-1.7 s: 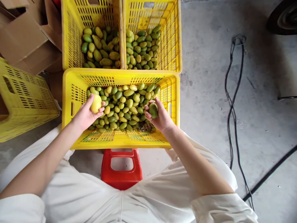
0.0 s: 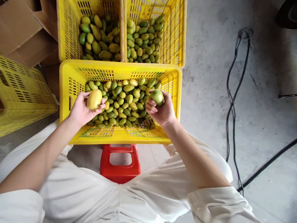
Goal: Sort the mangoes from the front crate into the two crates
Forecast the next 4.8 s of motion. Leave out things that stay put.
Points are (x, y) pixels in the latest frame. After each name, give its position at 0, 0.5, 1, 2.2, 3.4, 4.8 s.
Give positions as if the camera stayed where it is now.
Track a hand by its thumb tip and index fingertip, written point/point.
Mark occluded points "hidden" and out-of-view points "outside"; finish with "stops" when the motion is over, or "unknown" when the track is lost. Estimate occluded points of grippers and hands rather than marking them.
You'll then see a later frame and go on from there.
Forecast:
ripe yellow mango: (94, 100) (97, 97) (89, 100) (102, 98) (102, 99) (94, 98)
small dark green mango: (157, 97) (156, 98) (153, 98) (147, 96) (146, 99) (146, 98)
left hand: (93, 88)/(99, 91) (96, 88)/(95, 90) (91, 86)/(89, 91) (99, 91)/(100, 92) (103, 94)/(101, 93) (94, 84)/(96, 91)
right hand: (161, 82)/(152, 94) (159, 84)/(155, 91) (155, 85)/(148, 91) (150, 92)/(148, 91) (144, 96)/(146, 93) (147, 92)/(143, 92)

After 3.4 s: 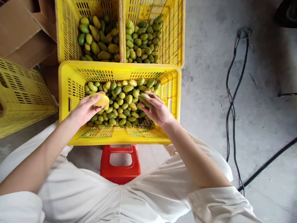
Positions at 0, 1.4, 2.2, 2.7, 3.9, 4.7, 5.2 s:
ripe yellow mango: (101, 100) (94, 99) (86, 96) (98, 97) (87, 103) (94, 99) (101, 98)
small dark green mango: (145, 100) (145, 99) (151, 99) (148, 97) (152, 100) (151, 100) (148, 99)
left hand: (102, 95)/(101, 94) (93, 85)/(95, 92) (84, 84)/(91, 88) (94, 91)/(102, 88) (88, 89)/(92, 95) (92, 92)/(94, 91) (104, 98)/(102, 92)
right hand: (144, 97)/(146, 93) (146, 93)/(143, 93) (147, 92)/(145, 93) (150, 91)/(145, 90) stops

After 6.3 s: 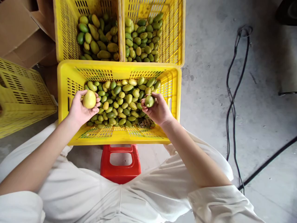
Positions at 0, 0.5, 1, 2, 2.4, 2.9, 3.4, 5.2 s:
ripe yellow mango: (89, 99) (98, 102) (98, 96) (89, 103) (91, 103) (91, 105) (84, 59) hidden
small dark green mango: (149, 101) (147, 100) (143, 97) (150, 94) hidden hidden hidden hidden
left hand: (89, 88)/(94, 93) (102, 100)/(103, 98) (97, 90)/(95, 94) (89, 95)/(92, 96) (91, 96)/(95, 97) (93, 100)/(95, 100) (83, 53)/(86, 54) (106, 127)/(105, 125)
right hand: (149, 88)/(147, 96) (145, 93)/(144, 92) (144, 93)/(144, 93) (149, 88)/(150, 86) (151, 84)/(149, 83) (134, 130)/(133, 133) (132, 129)/(132, 131) unknown

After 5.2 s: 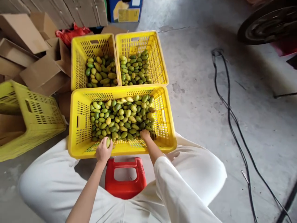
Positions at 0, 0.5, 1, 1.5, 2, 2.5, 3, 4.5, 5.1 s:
large pale yellow-green mango: (108, 142) (109, 145) (109, 144) (108, 130) (96, 123) (97, 115) (89, 118) (107, 115) (98, 119)
small olive-green mango: hidden hidden hidden (137, 122) (144, 113) (146, 113) (146, 118) (146, 120) (140, 118)
left hand: (109, 140)/(108, 139) (111, 142)/(110, 141) (111, 141)/(109, 140) (110, 133)/(106, 126) (94, 111)/(99, 117) (93, 110)/(98, 110) (83, 104)/(89, 113) (105, 116)/(102, 110) (96, 107)/(101, 114)

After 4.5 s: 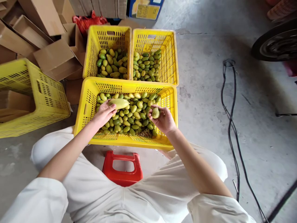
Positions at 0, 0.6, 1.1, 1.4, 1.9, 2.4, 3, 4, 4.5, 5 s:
large pale yellow-green mango: (119, 103) (110, 106) (119, 110) (112, 114) (119, 115) (113, 109) (111, 110) (111, 114) (117, 112) (110, 110)
small olive-green mango: (155, 113) (150, 110) (160, 113) (155, 112) (154, 115) (147, 116) (155, 116) (155, 117) (152, 111) (151, 110)
left hand: (117, 103)/(114, 98) (110, 94)/(113, 102) (121, 111)/(118, 105) (121, 112)/(119, 107) (119, 113)/(124, 106) (123, 113)/(118, 108) (120, 107)/(115, 107) (117, 105)/(115, 105) (116, 107)/(118, 107) (116, 110)/(115, 104)
right hand: (156, 107)/(154, 107) (151, 109)/(151, 106) (160, 103)/(158, 109) (156, 107)/(154, 106) (148, 112)/(151, 110) (150, 110)/(146, 109) (150, 109)/(152, 108) (151, 107)/(153, 111) (152, 109)/(149, 105) (155, 107)/(148, 103)

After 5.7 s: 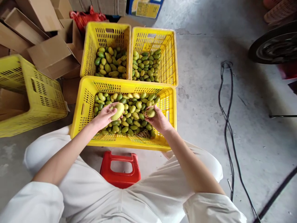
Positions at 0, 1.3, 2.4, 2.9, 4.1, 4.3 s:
large pale yellow-green mango: (117, 111) (114, 106) (111, 107) (108, 105) (113, 107) (116, 106)
small olive-green mango: (150, 112) (157, 111) (154, 112) (155, 109) (151, 112) (152, 111)
left hand: (120, 107)/(120, 106) (112, 100)/(116, 99) (108, 94)/(112, 101) (107, 96)/(108, 98) (113, 99)/(116, 103) (117, 104)/(115, 101)
right hand: (153, 105)/(149, 109) (158, 101)/(155, 107) (153, 106)/(152, 106) (156, 104)/(155, 106) (152, 104)/(150, 107) (154, 103)/(148, 104)

